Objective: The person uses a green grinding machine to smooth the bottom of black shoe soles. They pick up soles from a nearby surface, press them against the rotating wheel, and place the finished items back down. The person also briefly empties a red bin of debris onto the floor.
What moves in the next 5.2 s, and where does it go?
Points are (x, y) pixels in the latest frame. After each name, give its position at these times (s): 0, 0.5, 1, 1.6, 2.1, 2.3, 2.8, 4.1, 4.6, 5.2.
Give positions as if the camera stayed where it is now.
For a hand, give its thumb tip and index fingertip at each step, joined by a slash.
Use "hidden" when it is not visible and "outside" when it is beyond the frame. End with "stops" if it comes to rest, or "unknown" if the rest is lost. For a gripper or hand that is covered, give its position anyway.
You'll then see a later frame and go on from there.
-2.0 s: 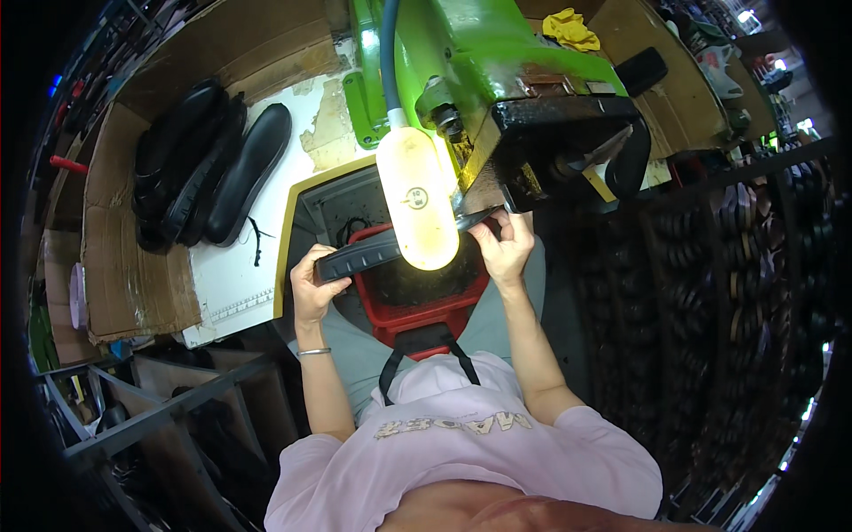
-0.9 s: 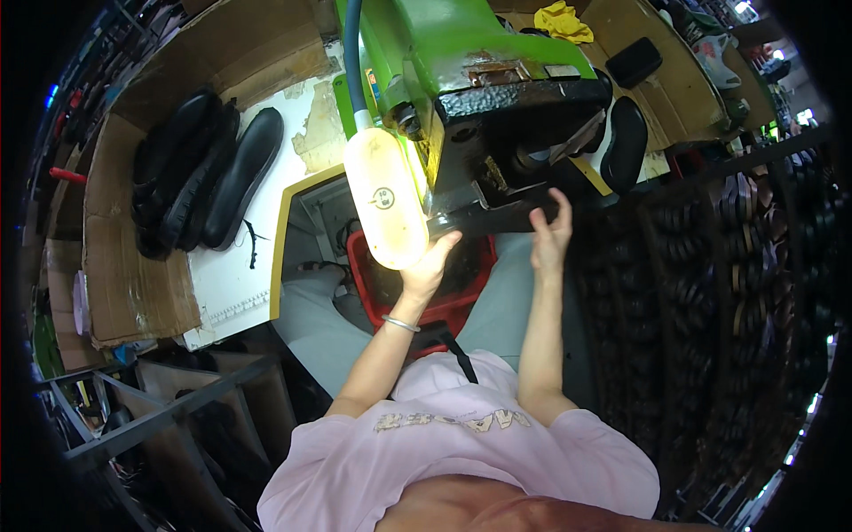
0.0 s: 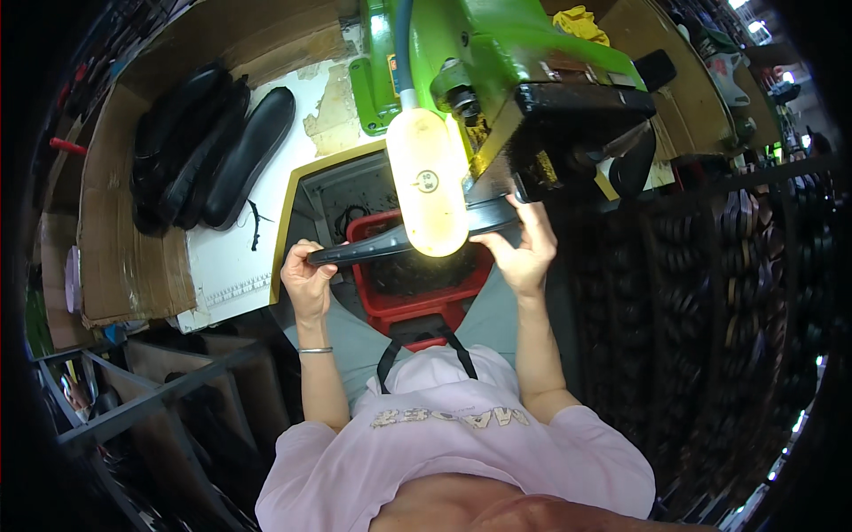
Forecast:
black shoe sole: (415, 238) (451, 220) (501, 216) (403, 258) (474, 222) (474, 217) (417, 244) (624, 170) hidden hidden
left hand: (340, 263)/(322, 256) (451, 236)/(432, 210) (457, 242)/(430, 215) (374, 280)/(354, 253) (415, 252)/(400, 236) (412, 250)/(393, 231) (355, 273)/(337, 255) outside (499, 289)/(508, 260) (465, 369)/(458, 343)
right hand: (472, 235)/(507, 196) (459, 232)/(482, 193) (550, 214)/(570, 205) (446, 265)/(467, 220) (560, 218)/(563, 183) (555, 217)/(562, 177) (485, 231)/(511, 189) (636, 172)/(648, 164) (612, 261)/(619, 264) (568, 315)/(571, 311)

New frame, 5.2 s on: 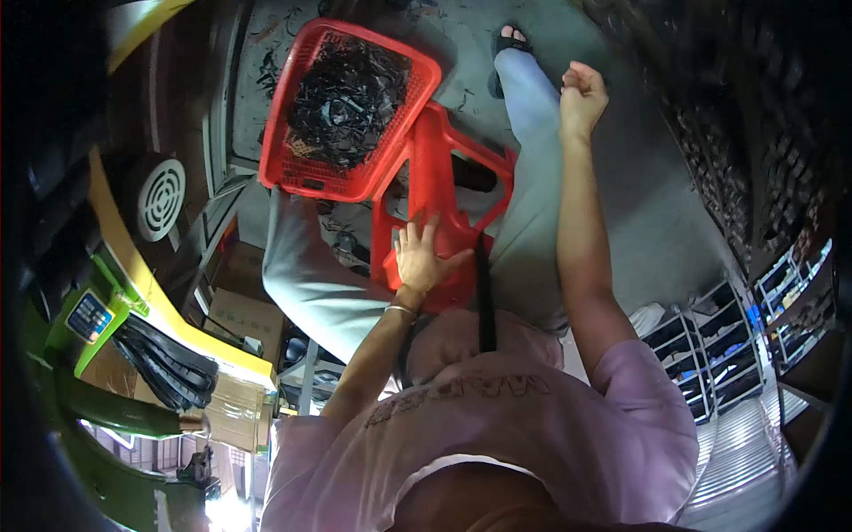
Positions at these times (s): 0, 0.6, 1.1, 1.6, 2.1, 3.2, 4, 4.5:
black shoe sole: hidden hidden hidden hidden hidden (557, 181) (414, 310) (305, 291)
left hand: (455, 245)/(428, 220) (438, 229)/(430, 213) (580, 215)/(592, 203) (590, 232)/(588, 229) (595, 250)/(591, 245) (571, 219)/(577, 215) (408, 346)/(378, 312) (313, 302)/(281, 263)
right hand: (567, 74)/(570, 65) (546, 185)/(543, 181) (482, 219)/(479, 218) (481, 187)/(475, 189) (492, 172)/(484, 176) (556, 163)/(567, 166) (398, 366)/(375, 356) (359, 267)/(358, 258)

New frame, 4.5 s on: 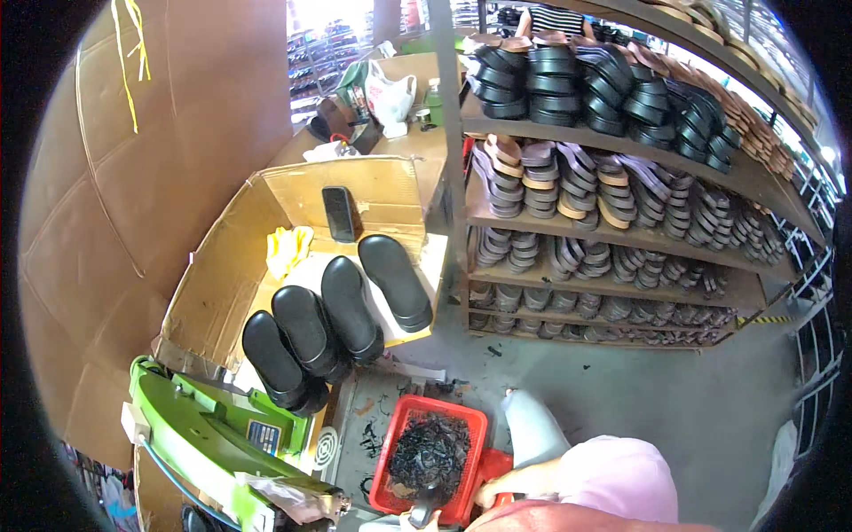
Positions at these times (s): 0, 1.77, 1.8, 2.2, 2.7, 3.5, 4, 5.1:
black shoe sole: (425, 508) (400, 474) (400, 472) (401, 445) (380, 470) (375, 496) (372, 521) (375, 510)
left hand: (433, 496)/(410, 484) (391, 485)/(376, 487) (391, 489)/(375, 490) (390, 493)/(370, 495) (387, 519)/(360, 518) outside outside outside
right hand: (462, 493)/(460, 491) (441, 479)/(427, 464) (443, 476)/(430, 459) (424, 399)/(424, 352) (400, 419)/(384, 371) (381, 450)/(364, 393) (379, 477)/(366, 450) (373, 493)/(357, 466)

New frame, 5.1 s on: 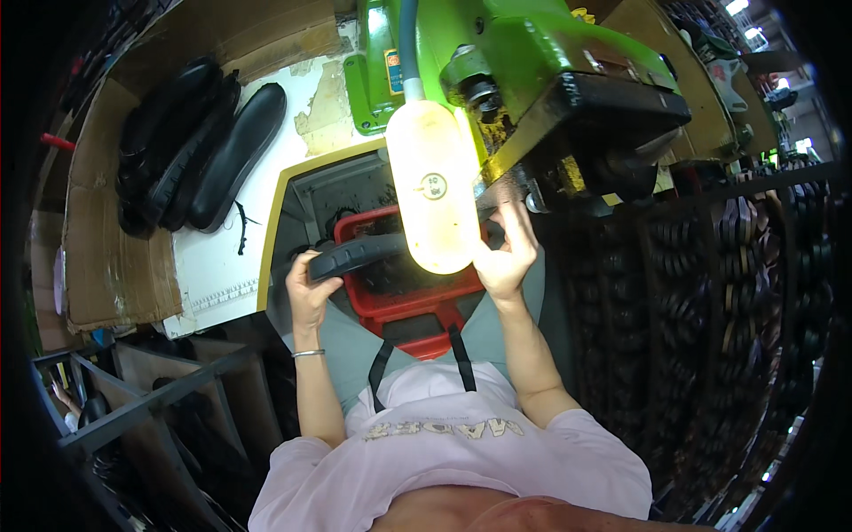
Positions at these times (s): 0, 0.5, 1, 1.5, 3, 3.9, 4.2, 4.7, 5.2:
black shoe sole: (405, 245) (461, 223) (502, 222) (461, 230) (508, 218) (591, 112) (600, 106) hidden hidden
black shoe sole: (238, 154) (238, 154) (238, 154) (238, 154) (238, 154) (238, 154) (252, 165) (353, 283) (461, 261)
left hand: (346, 276)/(330, 259) (463, 235)/(449, 218) (449, 238)/(429, 222) (381, 255)/(360, 244) (428, 254)/(403, 221) (256, 186)/(233, 161) (276, 243)/(242, 210) (359, 337)/(344, 318) (440, 294)/(425, 266)
right hand: (450, 232)/(491, 195) (481, 227)/(489, 200) (547, 220)/(569, 201) (521, 229)/(559, 192) (559, 215)/(599, 193) (613, 143)/(627, 125) (614, 124)/(619, 111) (521, 222)/(527, 183) (529, 231)/(552, 188)

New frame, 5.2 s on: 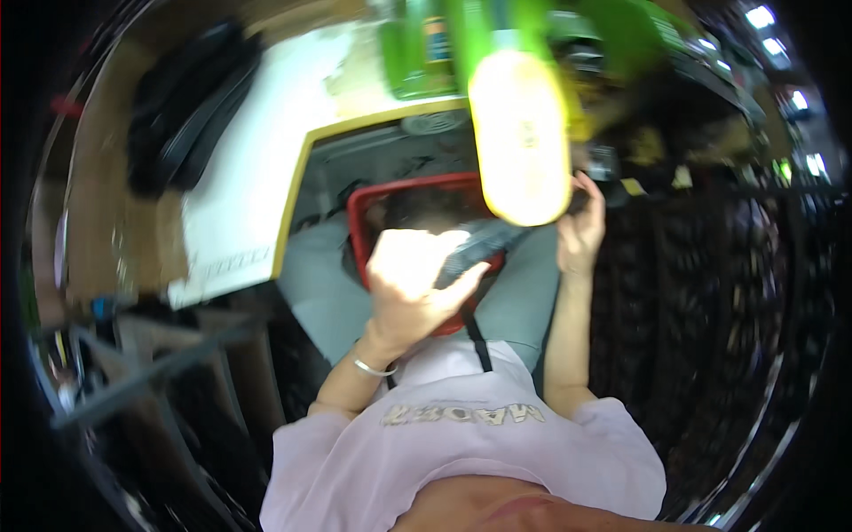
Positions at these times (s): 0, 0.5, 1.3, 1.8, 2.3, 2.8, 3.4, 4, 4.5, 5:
black shoe sole: (499, 237) (509, 203) (478, 198) (489, 204) (564, 191) (502, 211) (496, 203) (506, 202) (544, 198) (482, 218)
left hand: (475, 269)/(466, 238) (444, 233)/(437, 200) (434, 219)/(426, 197) (486, 212)/(471, 193) (476, 211)/(458, 184) (390, 238)/(369, 225) (448, 221)/(437, 185) (506, 221)/(484, 198) (465, 231)/(438, 196) (436, 255)/(406, 221)
right hand: (561, 215)/(583, 176) (545, 194)/(584, 166) (484, 205)/(525, 186) (506, 202)/(509, 182) (608, 192)/(645, 182) (556, 208)/(600, 178) (489, 213)/(524, 182) (543, 204)/(546, 191) (603, 196)/(621, 188) (550, 200)/(553, 172)

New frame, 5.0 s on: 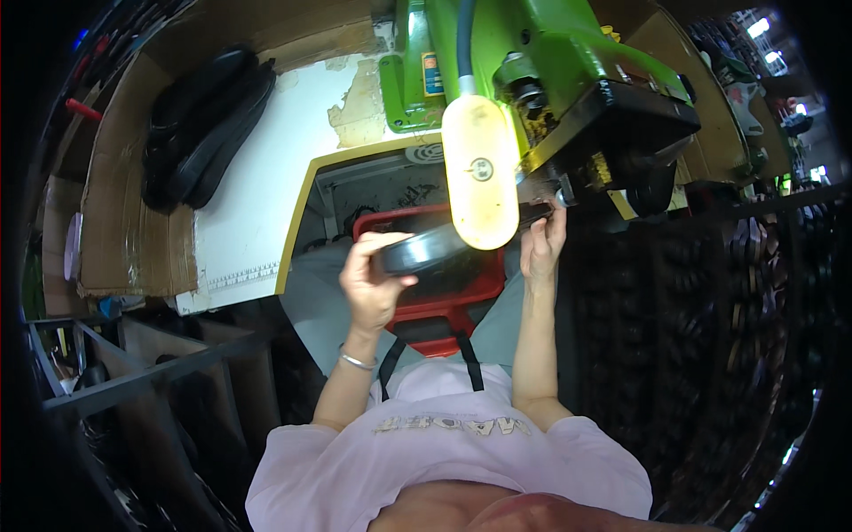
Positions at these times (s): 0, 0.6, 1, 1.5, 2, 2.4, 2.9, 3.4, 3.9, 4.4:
black shoe sole: (463, 239) (509, 222) (497, 229) (506, 226) (671, 268) (667, 163) (660, 180) stops
black shoe sole: (193, 104) (193, 104) (193, 104) (193, 104) (193, 104) (193, 104) (193, 104) (166, 114) (442, 282) (494, 226)
left hand: (424, 275)/(396, 243) (484, 252)/(426, 190) (460, 262)/(424, 216) (488, 245)/(453, 202) (534, 365)/(556, 348) (352, 252)/(343, 234) (195, 136)/(167, 109) (171, 149)/(157, 153) (385, 321)/(367, 308) (447, 259)/(419, 228)
right hand: (537, 221)/(542, 194) (549, 227)/(562, 215) (546, 230)/(558, 208) (531, 237)/(543, 223) (617, 311)/(633, 266) (671, 176)/(671, 171) (659, 224)/(655, 220) (447, 328)/(434, 308) (533, 254)/(535, 209) (557, 230)/(606, 176)

